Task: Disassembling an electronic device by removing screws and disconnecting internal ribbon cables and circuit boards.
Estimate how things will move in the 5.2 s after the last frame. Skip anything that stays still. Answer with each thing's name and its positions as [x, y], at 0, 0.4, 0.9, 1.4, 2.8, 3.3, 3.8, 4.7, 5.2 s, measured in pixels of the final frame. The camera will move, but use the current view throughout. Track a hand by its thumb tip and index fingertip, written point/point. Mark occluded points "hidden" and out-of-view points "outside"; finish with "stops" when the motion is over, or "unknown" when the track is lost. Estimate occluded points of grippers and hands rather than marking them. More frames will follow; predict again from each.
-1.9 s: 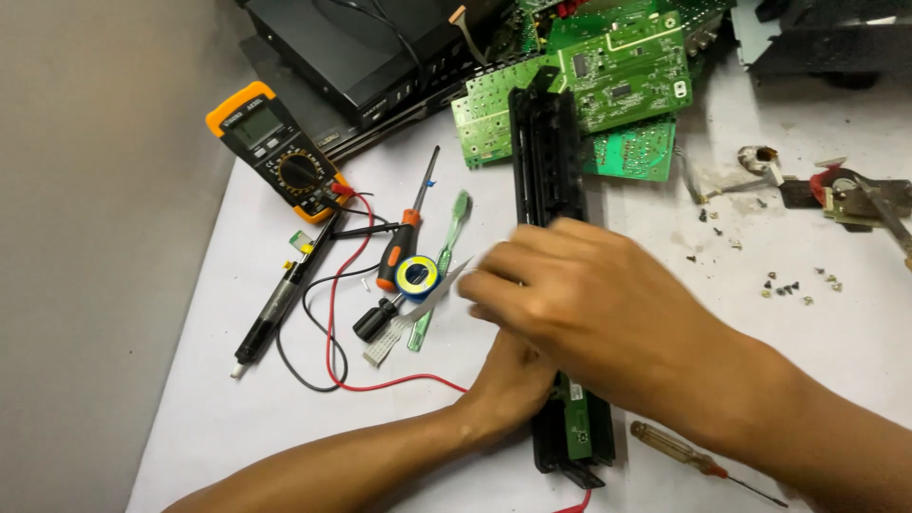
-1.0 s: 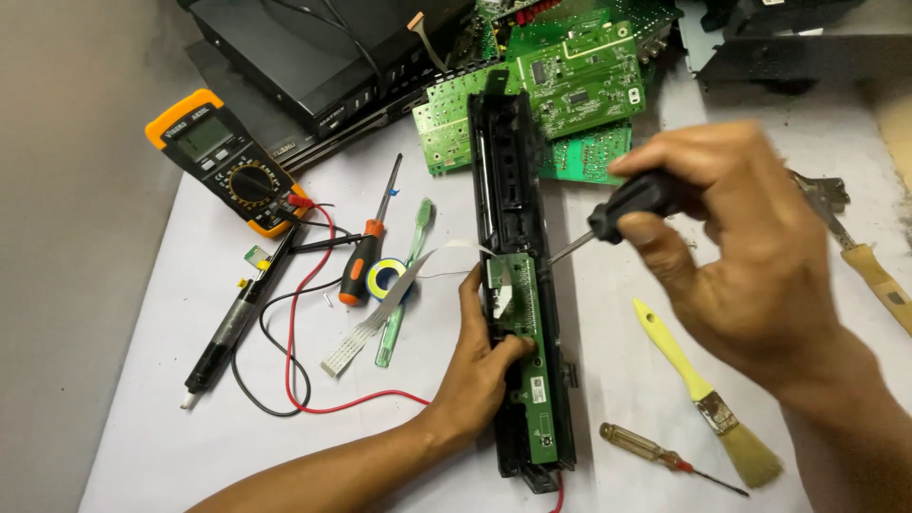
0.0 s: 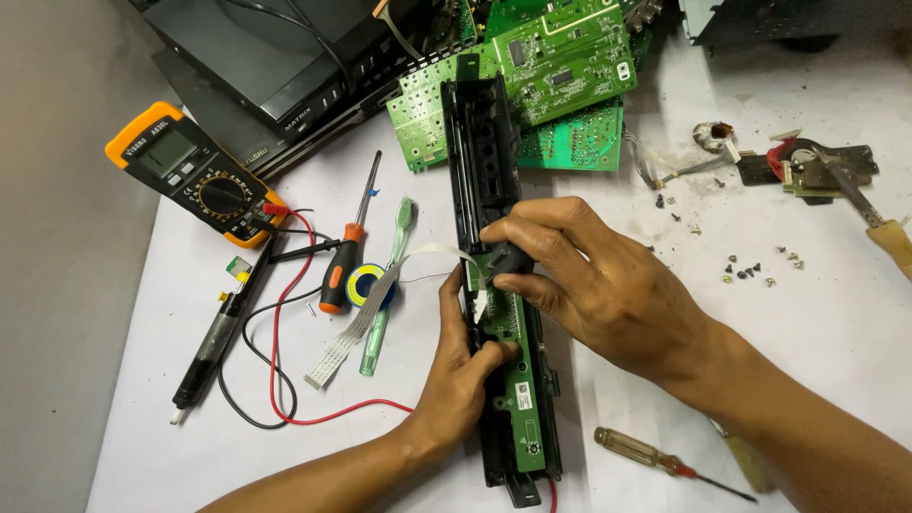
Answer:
black plastic panel with circuit board and ribbon cable: [499, 282] [500, 278] [491, 276] [490, 276] [500, 278] [504, 279] [506, 280] [511, 282] [518, 286]
black-handled screwdriver: [509, 259] [524, 282] [566, 279] [584, 277] [592, 285] [594, 279] [594, 278] [588, 299] [576, 305]
left hand: [506, 345]/[476, 260] [512, 344]/[466, 257] [499, 343]/[457, 254] [494, 342]/[498, 276] [502, 340]/[488, 260] [505, 347]/[483, 258] [503, 353]/[497, 269] [504, 357]/[483, 252] [507, 363]/[492, 254]
right hand: [499, 281]/[490, 231] [525, 303]/[504, 264] [571, 304]/[553, 267] [583, 306]/[573, 264] [570, 309]/[579, 265] [575, 311]/[576, 260] [568, 305]/[586, 267] [555, 323]/[585, 296] [566, 324]/[571, 303]

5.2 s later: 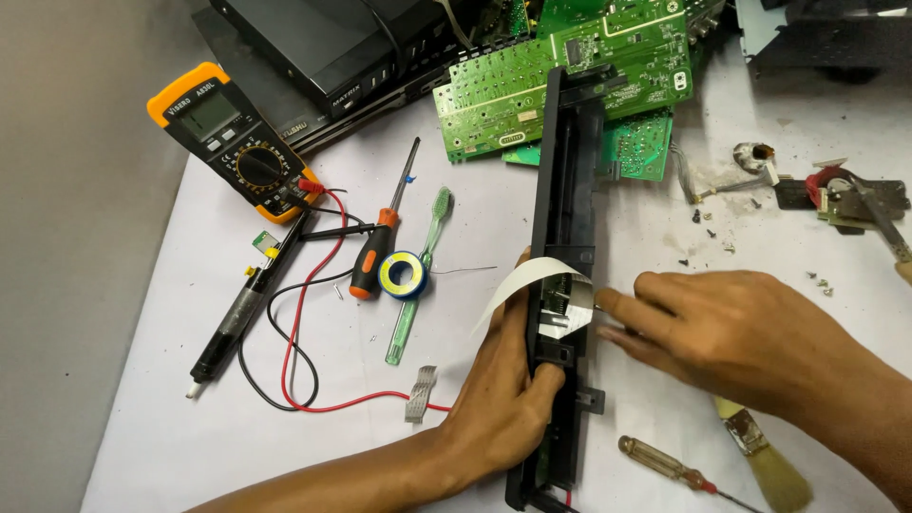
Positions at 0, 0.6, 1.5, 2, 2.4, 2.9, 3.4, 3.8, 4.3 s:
black plastic panel with circuit board and ribbon cable: [563, 289] [558, 298] [557, 297] [558, 295] [557, 297] [561, 301] [573, 307] stops
black-handled screwdriver: [613, 313] [622, 316] [631, 304] [602, 306] [624, 315] [639, 313] [657, 315] hidden hidden
right hand: [608, 331]/[614, 311] [602, 335]/[610, 302] [597, 312]/[592, 299] [591, 318]/[617, 314] [606, 329]/[600, 308] [604, 315]/[612, 340] [613, 324]/[600, 317] [621, 311]/[603, 305] [619, 307]/[602, 305]

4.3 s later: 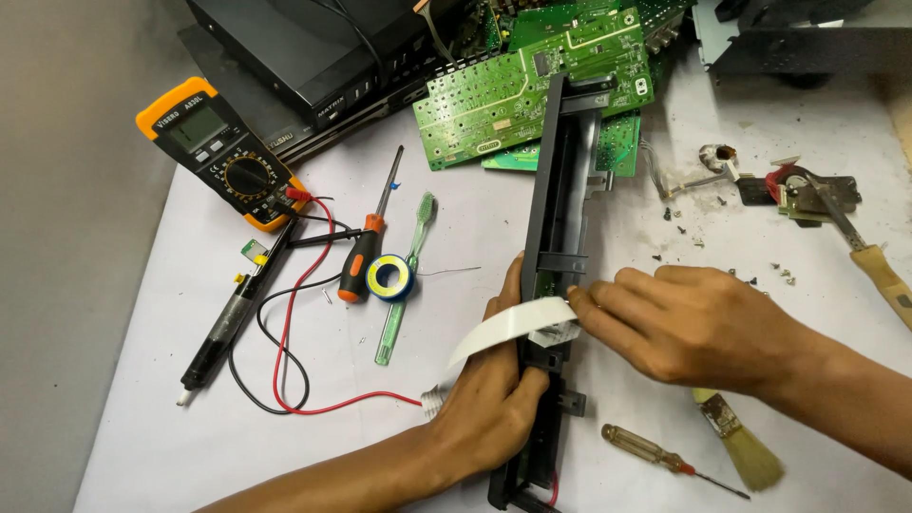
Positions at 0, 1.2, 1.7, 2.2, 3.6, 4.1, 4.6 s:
black plastic panel with circuit board and ribbon cable: [551, 294] [553, 297] [551, 297] [553, 298] [554, 298] [559, 301] [529, 251]
black-handled screwdriver: hidden [588, 311] [612, 324] [621, 322] [623, 314] [624, 313] [831, 240]
left hand: [535, 367]/[521, 254] [534, 369]/[519, 256] [548, 342]/[522, 260] [544, 351]/[520, 259] [542, 356]/[524, 258] [554, 347]/[528, 262] [547, 331]/[502, 236]
right hand: [597, 298]/[581, 296] [590, 299]/[571, 293] [585, 322]/[586, 307] [580, 324]/[570, 327] [578, 312]/[568, 313] [580, 307]/[570, 315] [814, 227]/[812, 209]

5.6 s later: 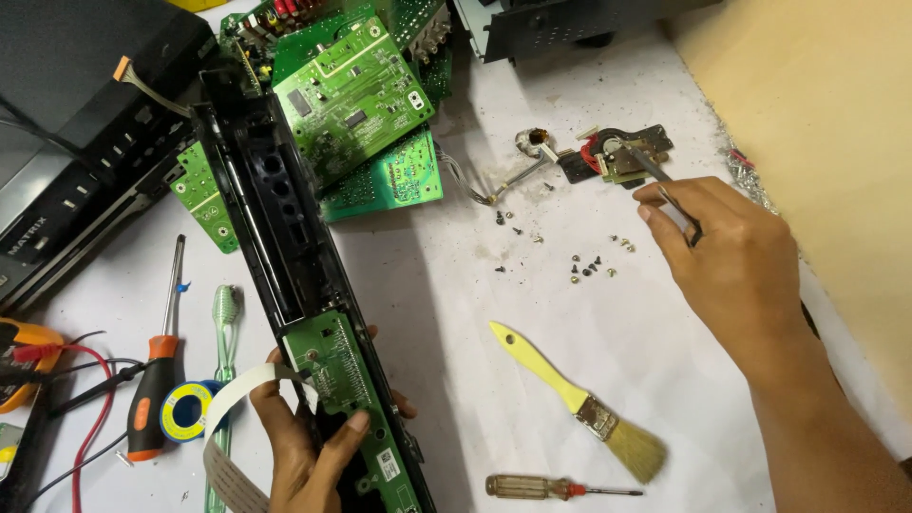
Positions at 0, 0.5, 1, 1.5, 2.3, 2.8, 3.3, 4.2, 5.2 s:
black plastic panel with circuit board and ribbon cable: [311, 306] [313, 305] [314, 306] [314, 306] [321, 324] [315, 329] [315, 331] [302, 329] [303, 332]
black-handled screwdriver: [687, 224] [665, 234] [638, 237] [626, 235] [474, 491] [440, 494] [439, 504] [414, 510] [434, 500]
small silver screw: [624, 242] [624, 242] [618, 228] [605, 223] [443, 471] [422, 474] hidden hidden [400, 481]
left hand: [362, 409]/[296, 344] [365, 411]/[303, 351] [364, 413]/[303, 353] [363, 408]/[306, 353] [354, 389]/[313, 331] [352, 393]/[329, 350] [368, 435]/[321, 340] [335, 428]/[285, 326] [336, 428]/[307, 337]
right hand: [653, 207]/[645, 197] [658, 242]/[656, 241] [635, 248]/[638, 241] [617, 243]/[622, 234] [466, 488]/[453, 463] [465, 457]/[435, 465] [454, 471]/[436, 471] [404, 497]/[399, 478] [417, 488]/[409, 473]

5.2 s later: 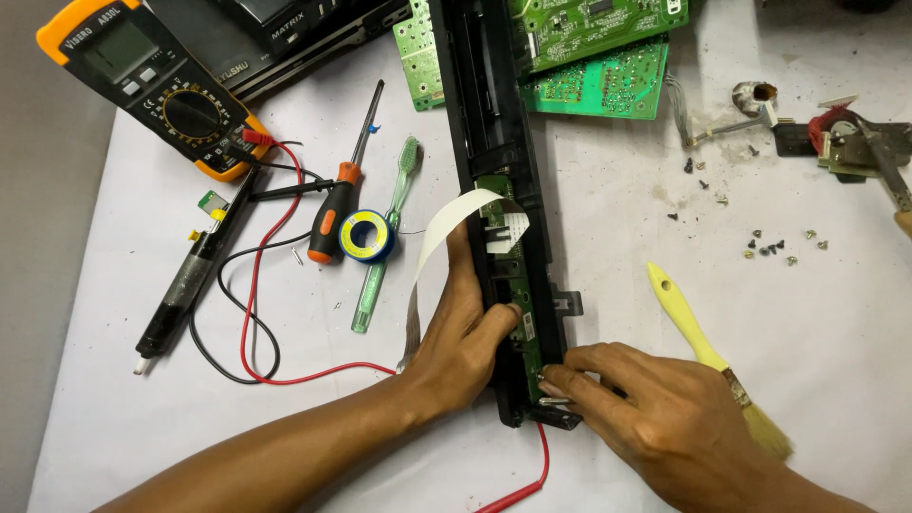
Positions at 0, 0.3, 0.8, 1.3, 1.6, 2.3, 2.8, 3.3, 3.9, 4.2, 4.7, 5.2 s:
black-handled screwdriver: [573, 403] [573, 405] [646, 370] [583, 386] [590, 386] [615, 405] [615, 379] [617, 369] [617, 378] [628, 369] [625, 361] [625, 369]
left hand: [506, 304]/[498, 212] [505, 305]/[499, 213] [511, 306]/[499, 212] [516, 297]/[482, 194] [516, 297]/[482, 194] [515, 301]/[473, 196] [509, 293]/[493, 213] [503, 267]/[483, 205] [502, 270]/[488, 210] [505, 269]/[469, 190] [508, 269]/[497, 199] [505, 270]/[470, 187]
right hand: [556, 387]/[553, 371] [552, 391]/[554, 374] [611, 398]/[603, 347] [597, 398]/[591, 383] [595, 395]/[584, 378] [617, 425]/[571, 387] [593, 389]/[586, 357] [603, 389]/[598, 343] [607, 402]/[605, 363] [589, 359]/[605, 382] [590, 355]/[617, 392] [597, 356]/[627, 399]

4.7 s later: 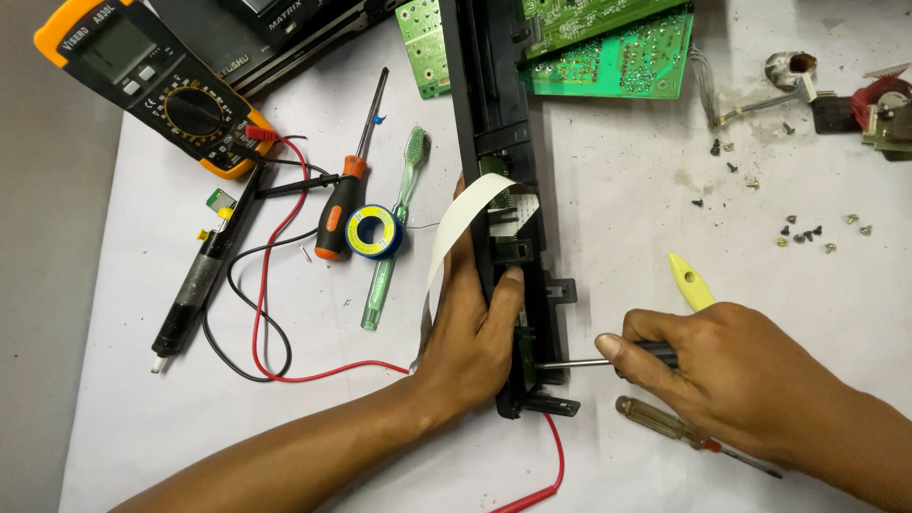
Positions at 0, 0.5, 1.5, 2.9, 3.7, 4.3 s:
black plastic panel with circuit board and ribbon cable: [506, 192] [505, 192] [503, 189] [477, 172] [515, 180] [523, 181]
black-handled screwdriver: [641, 355] [641, 363] [640, 352] [623, 366] [608, 373] [618, 370]
left hand: [514, 264]/[502, 189] [511, 264]/[473, 177] [510, 258]/[504, 190] [483, 242]/[465, 180] [503, 267]/[500, 195] [510, 272]/[546, 327]
right hand: [604, 349]/[633, 387] [612, 350]/[643, 394] [609, 359]/[631, 360] [584, 387]/[574, 338] [584, 387]/[573, 368] [578, 361]/[596, 393]

